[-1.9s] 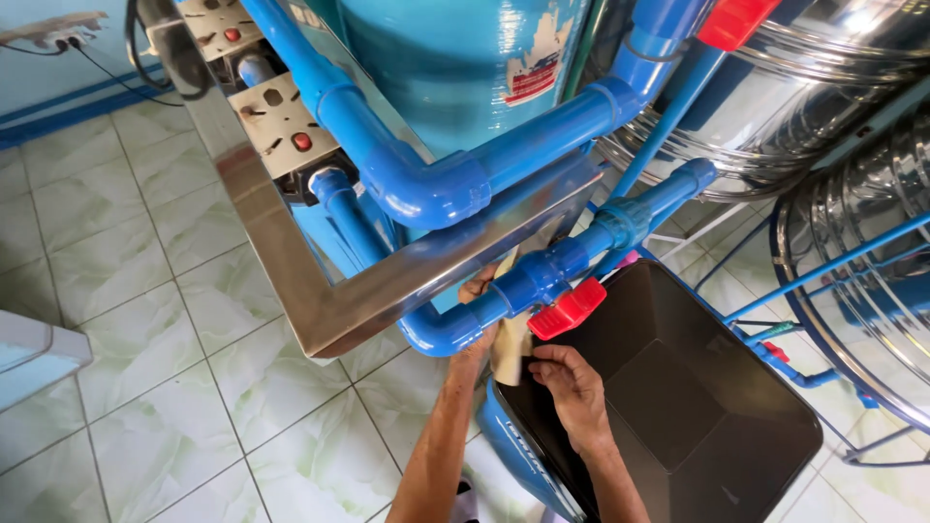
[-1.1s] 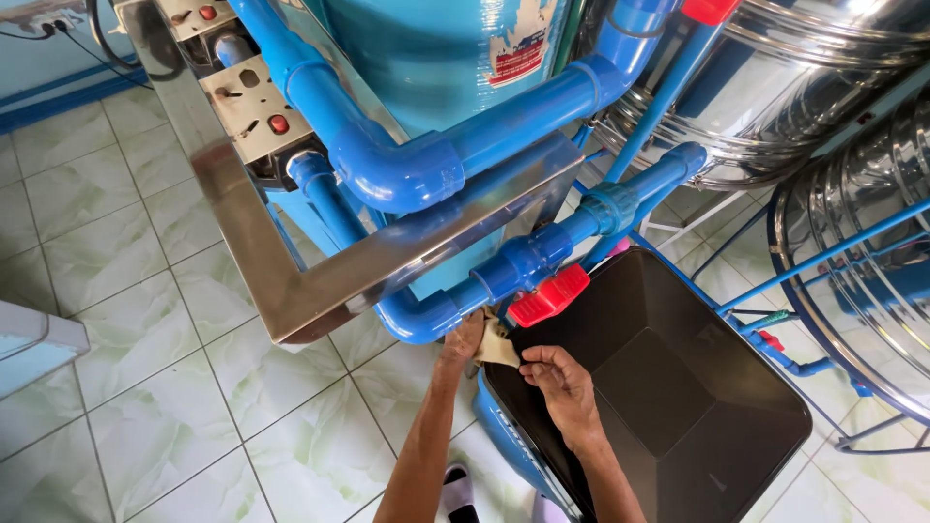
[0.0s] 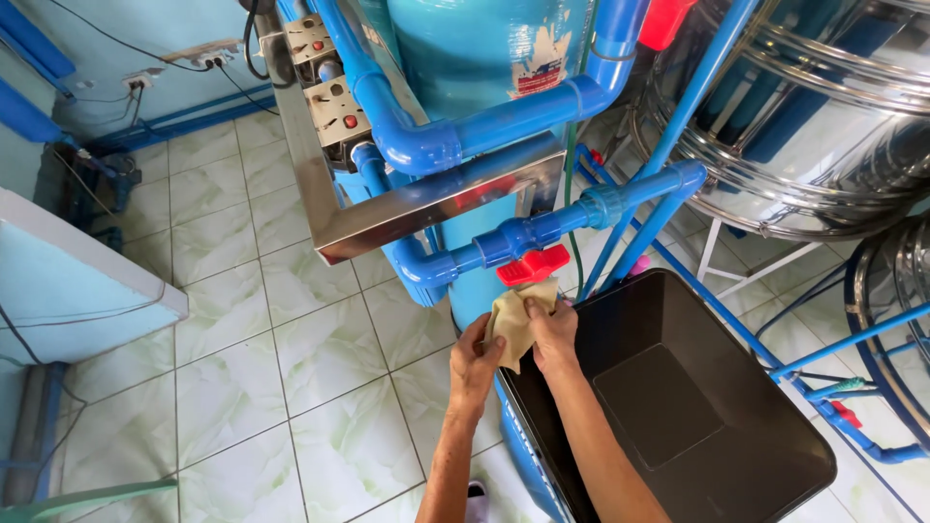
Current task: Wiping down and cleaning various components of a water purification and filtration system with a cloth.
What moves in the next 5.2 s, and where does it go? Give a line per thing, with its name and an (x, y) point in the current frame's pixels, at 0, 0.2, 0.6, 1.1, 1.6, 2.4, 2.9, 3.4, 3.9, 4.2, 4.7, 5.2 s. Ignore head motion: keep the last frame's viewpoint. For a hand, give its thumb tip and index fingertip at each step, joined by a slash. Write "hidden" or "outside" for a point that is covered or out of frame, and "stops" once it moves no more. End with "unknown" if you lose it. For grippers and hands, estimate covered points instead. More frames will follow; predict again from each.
pale yellow cleaning cloth: (517, 317) (531, 302) (534, 314) (547, 278) (548, 288) (527, 300) (520, 304) (624, 247) (573, 220) (602, 215) (599, 240) (588, 247)
left hand: (503, 337)/(491, 315) (516, 323)/(511, 301) (526, 345)/(519, 326) (549, 320)/(540, 296) (545, 322)/(534, 296) (522, 341)/(514, 318) (525, 345)/(520, 322) (612, 345)/(610, 313) (623, 326)/(620, 282) (613, 329)/(609, 286) stops
right hand: (528, 299)/(530, 292) (545, 260)/(553, 259) (543, 283)/(548, 276) (558, 254)/(553, 227) (558, 259)/(552, 224) (539, 290)/(553, 262) (526, 299)/(531, 280) (637, 225)/(655, 194) (595, 197)/(580, 184) (627, 179)/(631, 150) (590, 208)/(579, 187) (584, 211)/(554, 196)

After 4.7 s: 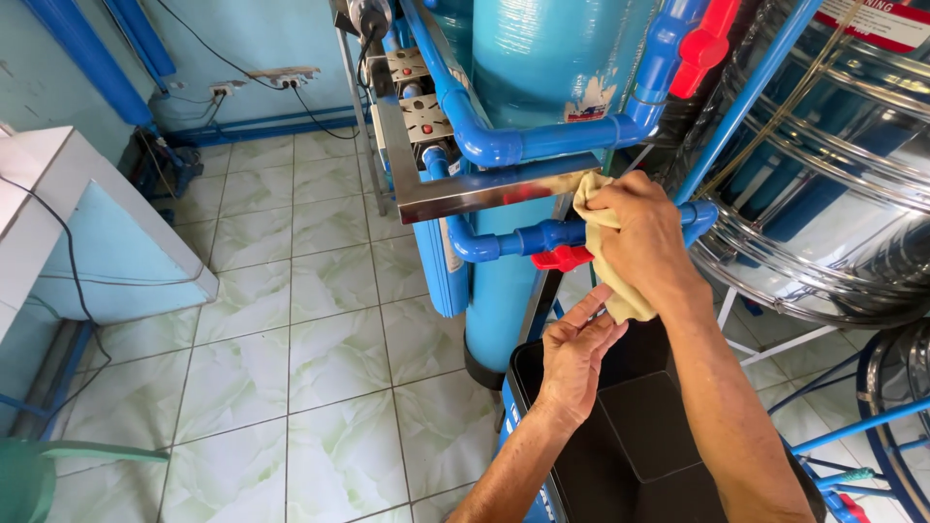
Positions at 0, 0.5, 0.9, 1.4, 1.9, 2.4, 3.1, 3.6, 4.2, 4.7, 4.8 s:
pale yellow cleaning cloth: (603, 247) (594, 251) (588, 259) (638, 342) (576, 391) (511, 363) (479, 354) (520, 377) (599, 265) (528, 296) (533, 324)
left hand: (609, 322)/(610, 291) (609, 319)/(612, 289) (602, 323)/(605, 297) (557, 354)/(563, 334) (540, 395)/(549, 394) (477, 338)/(486, 338) (455, 309)/(463, 309) (468, 320)/(473, 298) (527, 271)/(518, 258) (536, 297)/(530, 284) (530, 311)/(527, 300)
right hand: (597, 218)/(590, 199) (593, 221)/(570, 204) (583, 226)/(561, 203) (674, 317)/(678, 300) (601, 361)/(599, 344) (550, 360)/(562, 362) (498, 383)/(504, 373) (569, 398)/(583, 398) (608, 263)/(612, 258) (561, 280)/(568, 269) (552, 296)/(561, 283)

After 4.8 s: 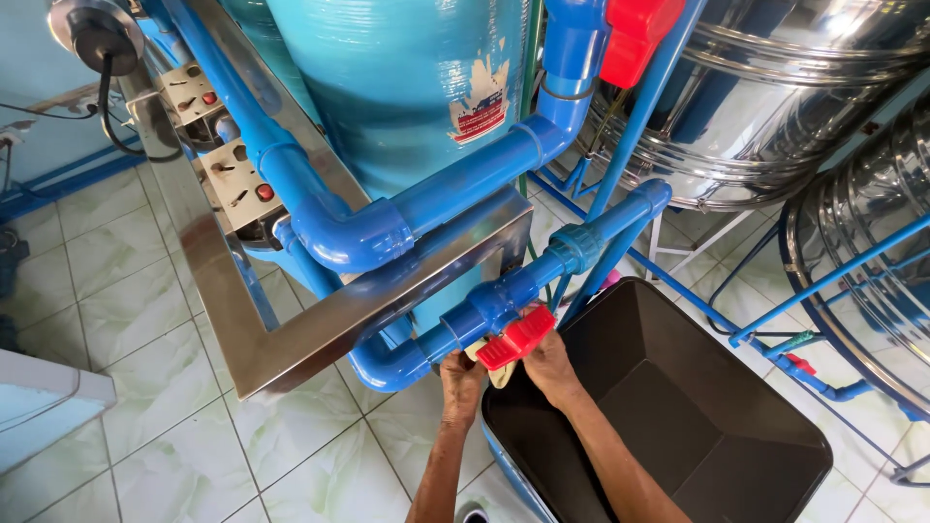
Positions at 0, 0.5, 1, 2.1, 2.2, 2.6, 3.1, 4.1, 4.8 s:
pale yellow cleaning cloth: (498, 370) (473, 282) (488, 276) (500, 338) (494, 352) (455, 384) (472, 399) (441, 392) (454, 362)
left hand: (488, 351)/(481, 339) (492, 325)/(481, 303) (476, 308)/(486, 287) (496, 340)/(502, 328) (492, 346)/(496, 331) (439, 365)/(445, 357) (465, 373)/(477, 375) (415, 338)/(427, 330) (426, 305)/(440, 295)
right hand: (511, 335)/(516, 314) (519, 311)/(532, 284) (501, 328)/(528, 309) (512, 326)/(519, 305) (507, 336)/(512, 321) (456, 389)/(466, 371) (459, 423)/(475, 404) (436, 413)/(440, 386) (426, 398)/(441, 367)

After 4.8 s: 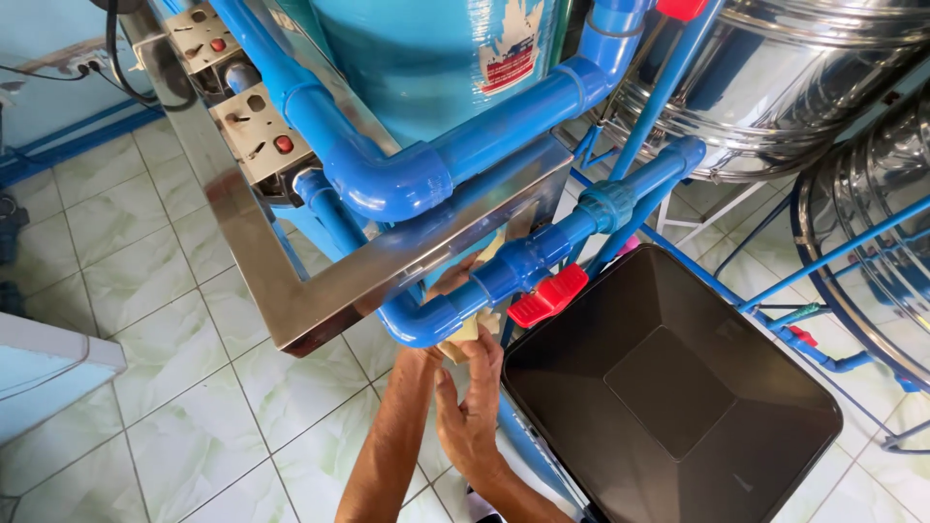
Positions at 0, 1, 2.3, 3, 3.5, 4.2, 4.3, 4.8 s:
pale yellow cleaning cloth: (468, 331) (508, 358) (652, 399) (585, 448) (718, 342) (710, 308) (717, 304) (883, 425)
left hand: (436, 272)/(450, 262) (495, 371)/(490, 353) (628, 488)/(613, 453) (583, 492)/(568, 461) (658, 486)/(644, 465) (734, 347)/(715, 319) (741, 347)/(726, 328) (911, 498)/(895, 460)
right hand: (441, 369)/(457, 336) (534, 322)/(540, 304) (614, 384)/(630, 340) (552, 425)/(538, 418) (719, 320)/(704, 315) (721, 327)/(709, 307) (731, 330)/(720, 309) (891, 461)/(880, 437)

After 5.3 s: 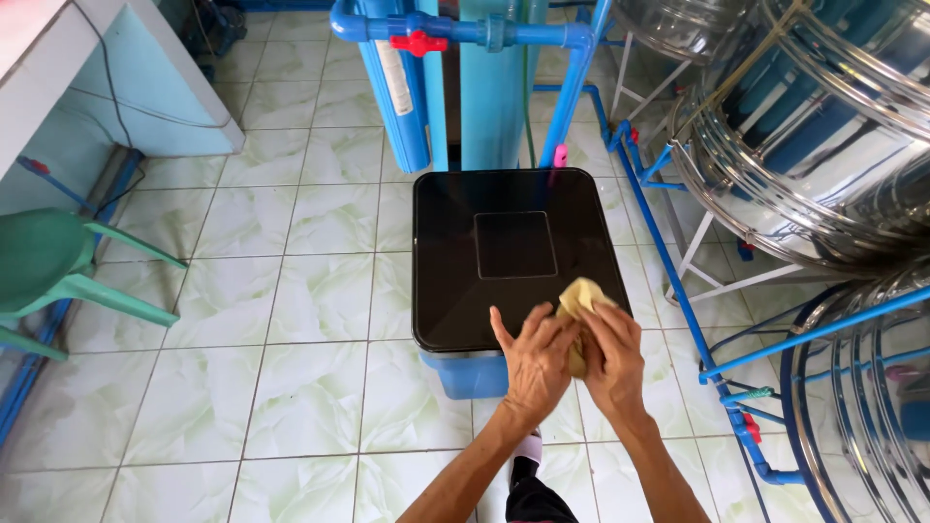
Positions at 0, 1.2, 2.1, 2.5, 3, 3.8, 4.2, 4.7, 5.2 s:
pale yellow cleaning cloth: (581, 312) (446, 298) (556, 228) (521, 224) (513, 218) (532, 220) (499, 217) (539, 242) (458, 225)
left hand: (566, 345)/(577, 332) (425, 301)/(426, 277) (508, 245)/(509, 231) (492, 258)/(493, 228) (483, 246)/(483, 212) (505, 245)/(507, 214) (480, 244)/(479, 216) (521, 282)/(523, 251) (421, 253)/(424, 221)
right hand: (587, 342)/(581, 313) (462, 284)/(450, 266) (508, 253)/(514, 217) (500, 267)/(485, 237) (491, 262)/(481, 221) (513, 257)/(507, 217) (488, 250)/(477, 218) (525, 292)/(518, 256) (438, 263)/(423, 224)

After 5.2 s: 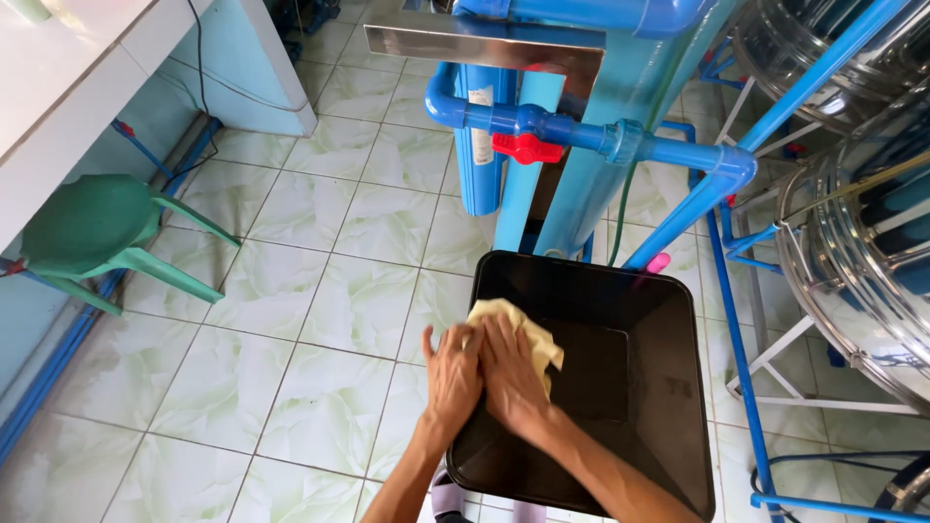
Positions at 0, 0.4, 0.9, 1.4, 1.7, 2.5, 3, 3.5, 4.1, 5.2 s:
pale yellow cleaning cloth: (520, 337) (525, 286) (642, 313) (710, 381) (758, 359) (829, 272) (850, 233) (758, 164) (714, 137) (741, 167)
left hand: (473, 364)/(482, 328) (494, 294)/(497, 267) (628, 320)/(632, 299) (700, 395)/(708, 379) (721, 334)/(719, 316) (856, 268)/(856, 256) (752, 257)/(745, 239) (701, 211)/(684, 207) (717, 177)/(694, 166) (704, 189)/(695, 184)
right hand: (490, 375)/(480, 329) (503, 303)/(493, 269) (642, 327)/(630, 294) (701, 404)/(685, 387) (802, 341)/(766, 329) (812, 298)/(793, 267) (903, 203)/(836, 196) (797, 157)/(798, 123) (726, 144)/(716, 138) (757, 151)/(751, 133)

